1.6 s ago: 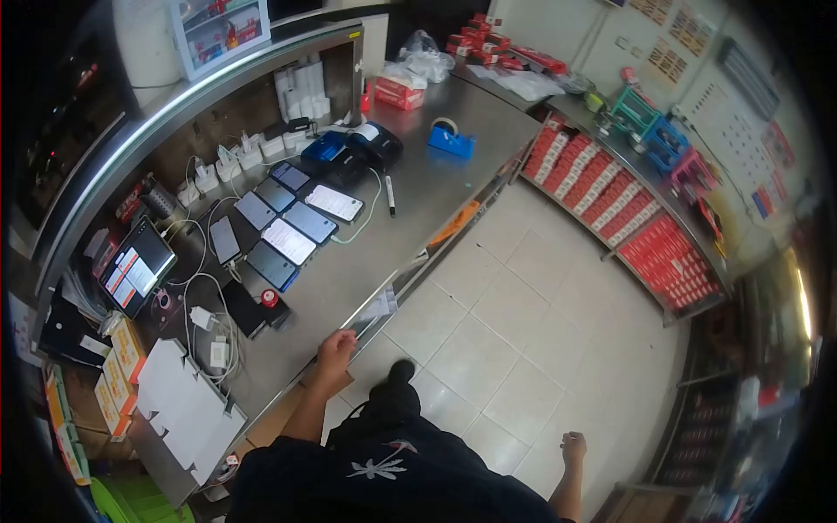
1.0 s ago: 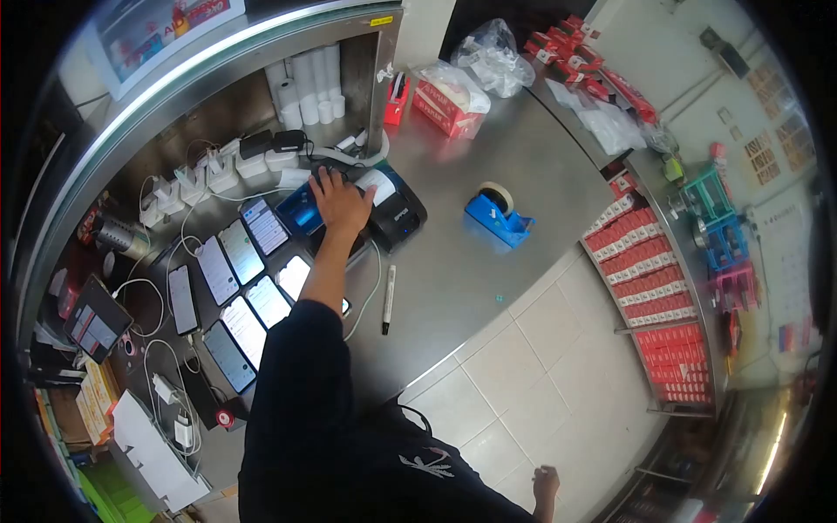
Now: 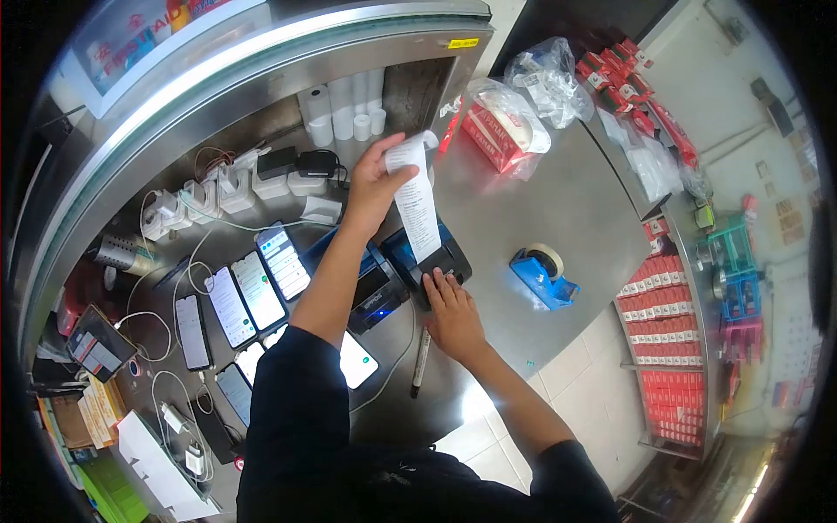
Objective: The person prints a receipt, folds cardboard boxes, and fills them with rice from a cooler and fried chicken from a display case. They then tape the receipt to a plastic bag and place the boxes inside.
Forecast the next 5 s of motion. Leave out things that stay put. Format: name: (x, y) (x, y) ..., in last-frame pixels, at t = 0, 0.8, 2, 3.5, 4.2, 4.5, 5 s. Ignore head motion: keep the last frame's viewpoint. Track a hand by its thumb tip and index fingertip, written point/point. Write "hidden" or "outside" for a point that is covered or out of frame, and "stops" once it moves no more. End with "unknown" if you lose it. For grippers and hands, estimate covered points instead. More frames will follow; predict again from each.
long white printed receipt: (415, 199) (464, 428) (717, 504) (750, 446) (761, 413) (763, 405) (760, 412)
left hand: (418, 171)/(406, 138) (388, 351)/(368, 286) (722, 483)/(729, 479) (754, 438)/(756, 438) (765, 404)/(768, 404) (767, 395)/(769, 395) (763, 401)/(766, 401)
right hand: (431, 321)/(430, 276) (438, 321)/(447, 282) (687, 510)/(696, 505) (729, 459)/(731, 458) (744, 426)/(745, 425) (747, 419)/(747, 419) (745, 426)/(744, 426)

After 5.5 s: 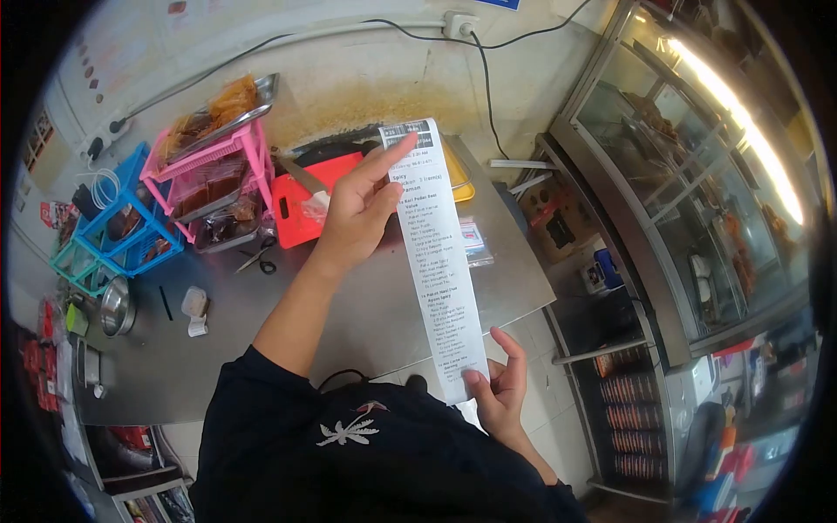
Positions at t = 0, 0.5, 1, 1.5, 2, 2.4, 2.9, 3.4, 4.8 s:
long white printed receipt: (438, 261) (471, 246) (445, 288) (435, 277) (432, 253) (438, 250) (434, 240) (433, 237) hidden
left hand: (401, 188)/(413, 139) (435, 197)/(445, 160) (423, 261)/(423, 241) (416, 264)/(408, 240) (422, 244)/(408, 213) (423, 238)/(410, 208) (432, 240)/(413, 210) (430, 229)/(419, 215) outside
right hand: (470, 371)/(495, 329) (505, 330)/(501, 311) (474, 335)/(470, 324) (465, 323)/(460, 304) (451, 306)/(449, 283) (462, 309)/(460, 286) (492, 322)/(497, 300) (512, 403)/(523, 397) outside

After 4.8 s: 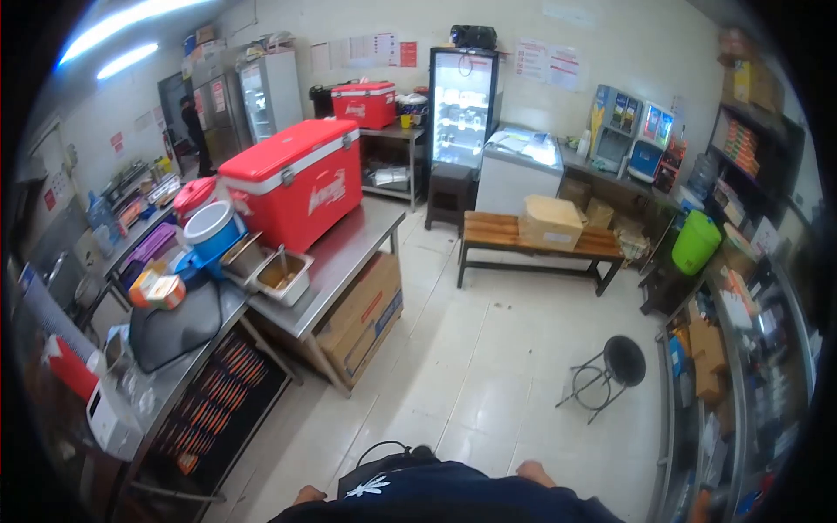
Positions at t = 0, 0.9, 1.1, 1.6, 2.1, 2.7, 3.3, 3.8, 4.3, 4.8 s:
left hand: (328, 495)/(315, 495) (401, 247)/(403, 250) (404, 205)/(405, 208) (377, 181)/(376, 184) (332, 179)/(332, 181) (267, 156)/(265, 159) (205, 171)/(204, 175) (158, 172)/(156, 180) (145, 187)/(145, 194) (155, 185)/(158, 188)
right hand: (514, 468)/(520, 467) (522, 231)/(524, 234) (490, 213)/(491, 216) (471, 197)/(474, 199) (351, 154)/(352, 156) (337, 166)/(340, 167) (231, 173)/(232, 175) (237, 184)/(240, 184) (229, 192)/(232, 193) (218, 193)/(220, 194)

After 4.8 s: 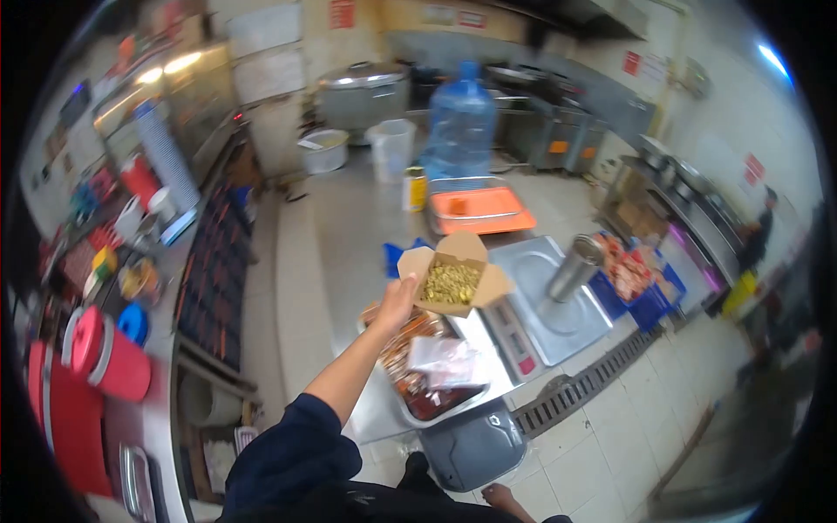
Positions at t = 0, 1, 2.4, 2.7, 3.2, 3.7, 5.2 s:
brown cardboard takeaway box of rice: (451, 281) hidden hidden hidden (33, 343) (42, 300) (80, 215)

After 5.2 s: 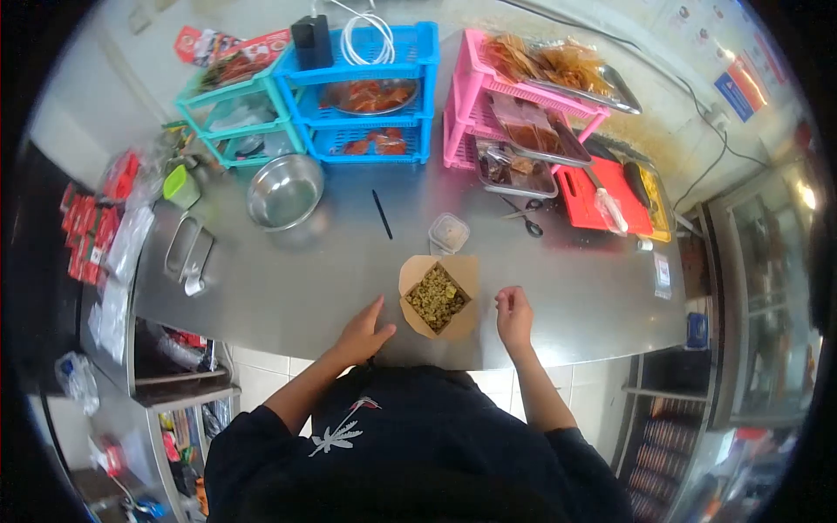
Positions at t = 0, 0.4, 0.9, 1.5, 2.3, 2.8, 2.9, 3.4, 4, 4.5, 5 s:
brown cardboard takeaway box of rice: (437, 297) (447, 295) (456, 281) (457, 285) (459, 285) (457, 279) (459, 280) (466, 300) (460, 316) stops
left hand: (397, 333)/(385, 306) (421, 326)/(435, 294) (439, 307)/(437, 302) (439, 307)/(436, 296) (426, 320)/(436, 291) (447, 301)/(444, 295) (454, 299)/(454, 286) (457, 298)/(458, 279) (450, 305)/(449, 305) stops
right hand: (496, 296)/(499, 295) (447, 345)/(466, 307) (449, 322)/(453, 308) (457, 321)/(462, 315) (452, 334)/(452, 318) (461, 310)/(472, 302) (463, 307)/(478, 294) (482, 301)/(478, 279) (475, 329)/(463, 308) (487, 321)/(471, 313) (486, 322)/(470, 315)

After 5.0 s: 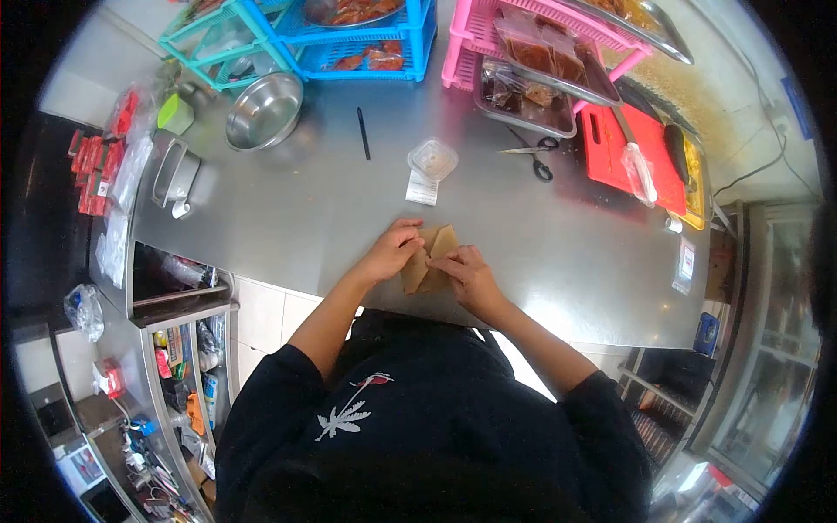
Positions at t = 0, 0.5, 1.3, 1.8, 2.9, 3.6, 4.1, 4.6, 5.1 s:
brown cardboard takeaway box of rice: (429, 260) (432, 261) (436, 260) (450, 260) stops
plastic container with blue lid and yellow clips: (708, 332) (708, 332) (708, 332) (708, 332) hidden (703, 328) (699, 330) (687, 328) (687, 328)
small clear plastic packet: hidden hidden hidden hidden hidden (715, 327) (715, 327) (706, 347) (693, 373)
left hand: (421, 241)/(418, 249) (426, 244)/(426, 245) (434, 248)/(439, 230) (536, 286)/(536, 267) (703, 334)/(706, 316) (703, 328)/(709, 312) (698, 331)/(708, 318) (697, 327)/(706, 312) (695, 378)/(692, 368)
right hand: (452, 273)/(433, 262) (438, 276)/(434, 254) (444, 259)/(450, 223) (565, 340)/(567, 330) (678, 378)/(676, 378) (691, 338)/(698, 338) (688, 334)/(694, 337) (694, 333)/(698, 335) (667, 362)/(665, 357)

